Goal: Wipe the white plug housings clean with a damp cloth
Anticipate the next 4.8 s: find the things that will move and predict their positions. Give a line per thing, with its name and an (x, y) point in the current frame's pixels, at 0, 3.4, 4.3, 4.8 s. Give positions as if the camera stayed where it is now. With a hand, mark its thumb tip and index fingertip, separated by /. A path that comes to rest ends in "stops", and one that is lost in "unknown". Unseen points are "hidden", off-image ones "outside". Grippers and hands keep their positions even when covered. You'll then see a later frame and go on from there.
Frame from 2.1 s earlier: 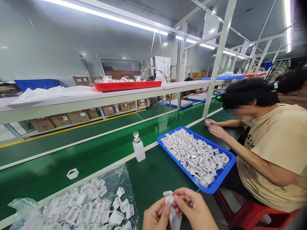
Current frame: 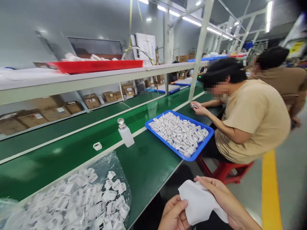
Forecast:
white cloth: (199, 201) outside outside hidden
left hand: (187, 199)/(187, 199) (193, 227)/outside outside unknown
right hand: (197, 177)/(195, 181) outside unknown

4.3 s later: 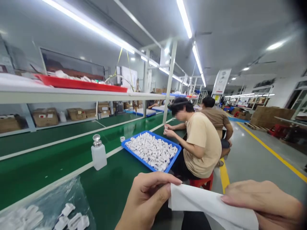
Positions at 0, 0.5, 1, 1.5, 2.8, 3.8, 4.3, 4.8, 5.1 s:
white cloth: (209, 206) hidden (221, 189) (188, 196) (165, 182) (156, 182) (149, 183) (143, 185) (148, 160)

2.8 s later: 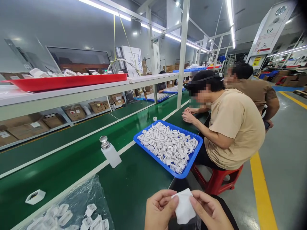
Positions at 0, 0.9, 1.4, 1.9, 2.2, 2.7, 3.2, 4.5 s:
white cloth: (184, 205) (171, 206) (162, 204) (155, 202) (161, 163) (149, 159) (132, 150) (134, 148)
plastic dispenser bottle with metal cap: (111, 155) (111, 155) (111, 155) (111, 155) (110, 154) (112, 147) (108, 149) (113, 150)
left hand: (178, 196)/(177, 194) (170, 201)/(168, 205) unknown

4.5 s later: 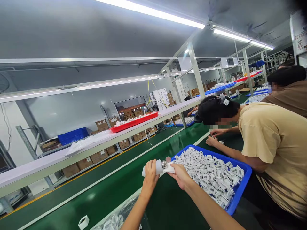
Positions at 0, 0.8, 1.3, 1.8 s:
white cloth: (169, 168) (186, 183) (194, 213) outside
plastic dispenser bottle with metal cap: (154, 168) (158, 172) stops
white plug housing: hidden hidden outside (157, 228)
left hand: (156, 173)/(158, 160) (162, 169)/(159, 166) outside outside/(161, 226)
right hand: (170, 159)/(168, 160) (189, 179)/(186, 175) unknown

